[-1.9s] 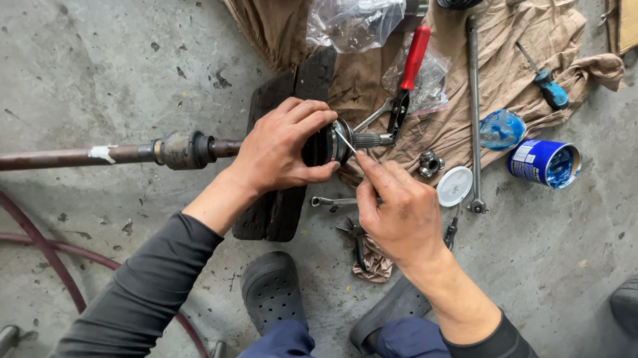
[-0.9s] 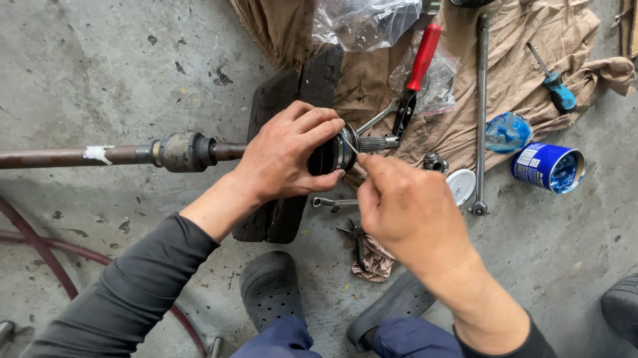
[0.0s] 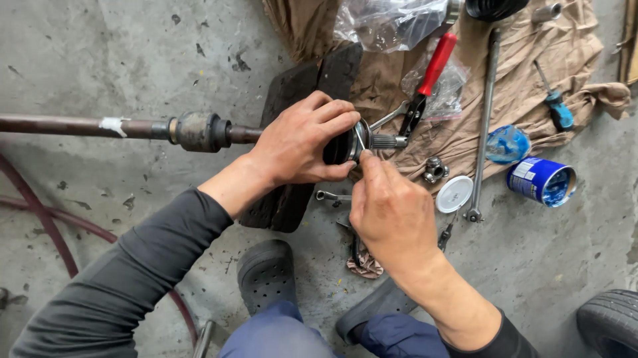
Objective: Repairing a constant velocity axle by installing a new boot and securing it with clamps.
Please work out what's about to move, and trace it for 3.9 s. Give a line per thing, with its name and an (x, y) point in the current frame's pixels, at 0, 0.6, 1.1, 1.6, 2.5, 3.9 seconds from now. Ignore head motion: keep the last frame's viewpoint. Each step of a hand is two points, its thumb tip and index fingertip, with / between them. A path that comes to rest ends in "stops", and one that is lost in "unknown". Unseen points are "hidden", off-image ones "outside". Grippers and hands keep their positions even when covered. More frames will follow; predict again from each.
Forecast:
small blue-handled flat screwdriver: (363, 146) (363, 152) (363, 162) (366, 151) (357, 156) (356, 160)
left hand: (346, 168)/(353, 118) (346, 169)/(356, 123) (344, 170)/(354, 123) (345, 170)/(355, 125) (340, 170)/(350, 126) (336, 172)/(345, 132)
right hand: (362, 183)/(362, 155) (368, 193)/(364, 157) (372, 201)/(370, 164) (369, 189)/(368, 156) (358, 195)/(359, 159) (355, 196)/(356, 162)

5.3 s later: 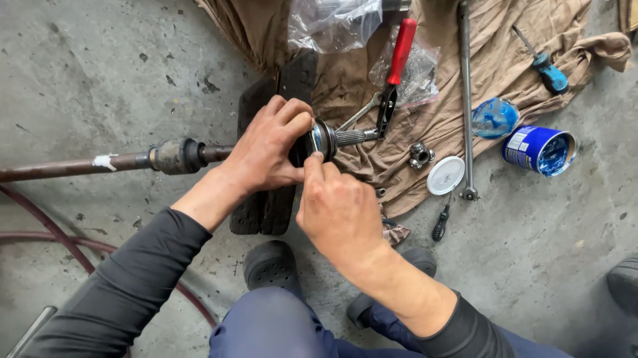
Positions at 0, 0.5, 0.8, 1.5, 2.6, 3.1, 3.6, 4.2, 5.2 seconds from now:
CV axle with black boot: (183, 156) (172, 146) (174, 144) (179, 147) (200, 155) (199, 151) (210, 165) (215, 171) (226, 158)
small blue-handled flat screwdriver: (317, 149) (315, 133) hidden hidden hidden hidden (381, 172) (401, 155) (401, 155)
left hand: (316, 163)/(309, 130) (310, 172)/(306, 122) (313, 168)/(310, 117) (317, 163)/(314, 123) (315, 172)/(318, 134) (320, 169)/(315, 132) (318, 165)/(327, 139) (316, 169)/(320, 137) (334, 160)/(330, 116)
right hand: (314, 183)/(317, 162) (325, 164)/(327, 154) (321, 159)/(325, 150) (322, 168)/(323, 153) (343, 155)/(340, 120) (352, 145)/(341, 122) (387, 179)/(383, 171) (411, 132)/(416, 118) (464, 133)/(475, 126)

